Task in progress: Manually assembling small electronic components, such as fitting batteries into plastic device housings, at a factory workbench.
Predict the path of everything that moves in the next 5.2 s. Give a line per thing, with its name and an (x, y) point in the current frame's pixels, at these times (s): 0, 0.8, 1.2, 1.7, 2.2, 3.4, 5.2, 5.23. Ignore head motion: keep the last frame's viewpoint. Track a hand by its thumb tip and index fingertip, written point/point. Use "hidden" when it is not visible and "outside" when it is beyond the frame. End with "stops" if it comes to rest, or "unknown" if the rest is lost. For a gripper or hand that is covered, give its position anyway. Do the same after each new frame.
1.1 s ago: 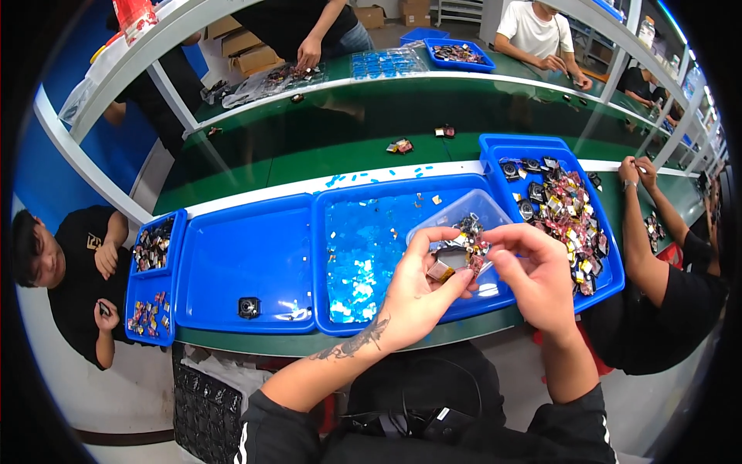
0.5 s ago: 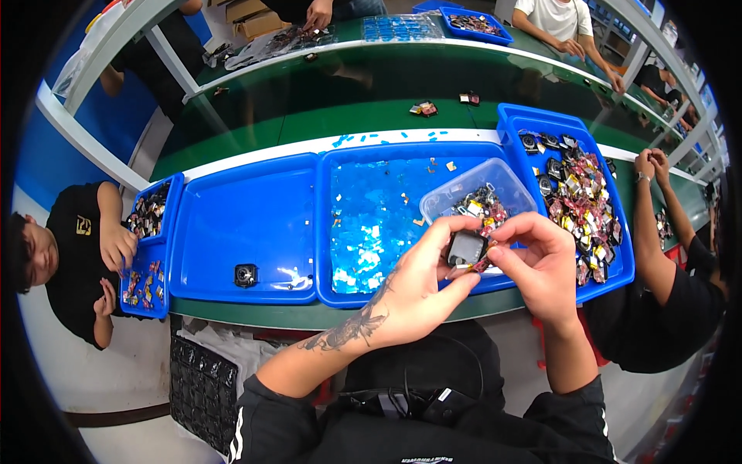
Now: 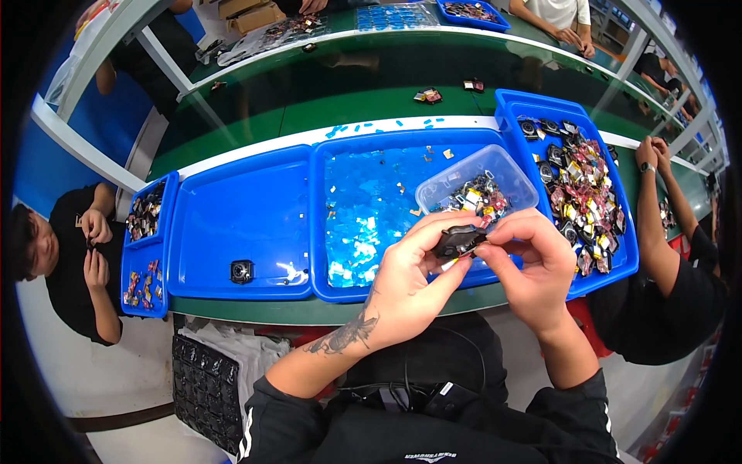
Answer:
black device housing with circuit board and battery: (460, 241) (463, 242) (448, 247) (385, 162) (405, 210) (400, 211) (427, 244) (427, 244)
left hand: (468, 263)/(468, 208) (465, 265)/(464, 222) (453, 262)/(454, 225) (392, 169)/(389, 143) (407, 221)/(423, 192) (411, 220)/(423, 198) (434, 252)/(454, 229) (434, 252)/(454, 229)
right hand: (482, 247)/(493, 236) (480, 252)/(491, 239) (489, 252)/(496, 228) (487, 195)/(481, 191) (462, 215)/(453, 213) (470, 203)/(475, 203) (453, 229)/(454, 222) (452, 229)/(453, 223)

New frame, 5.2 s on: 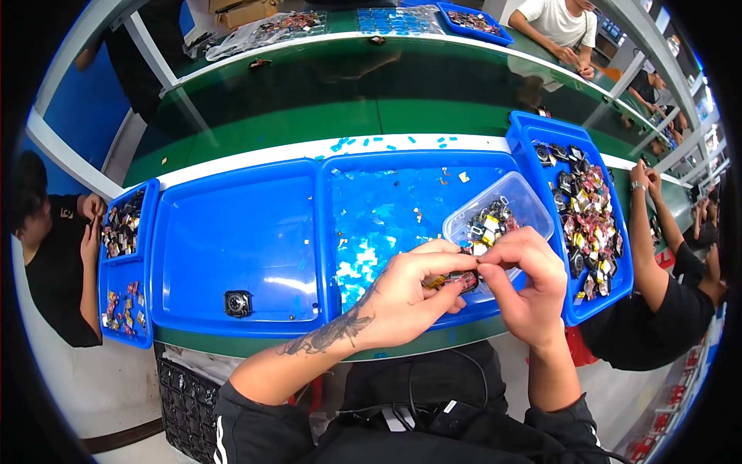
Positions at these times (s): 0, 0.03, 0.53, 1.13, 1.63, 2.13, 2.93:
black device housing with circuit board and battery: (456, 280) (456, 280) (453, 280) (461, 273) (461, 262) (465, 265) (462, 275)
left hand: (461, 287)/(481, 262) (461, 287)/(481, 262) (464, 284)/(483, 266) (464, 287)/(482, 244) (463, 281)/(463, 228) (466, 281)/(463, 247) (461, 285)/(458, 264)

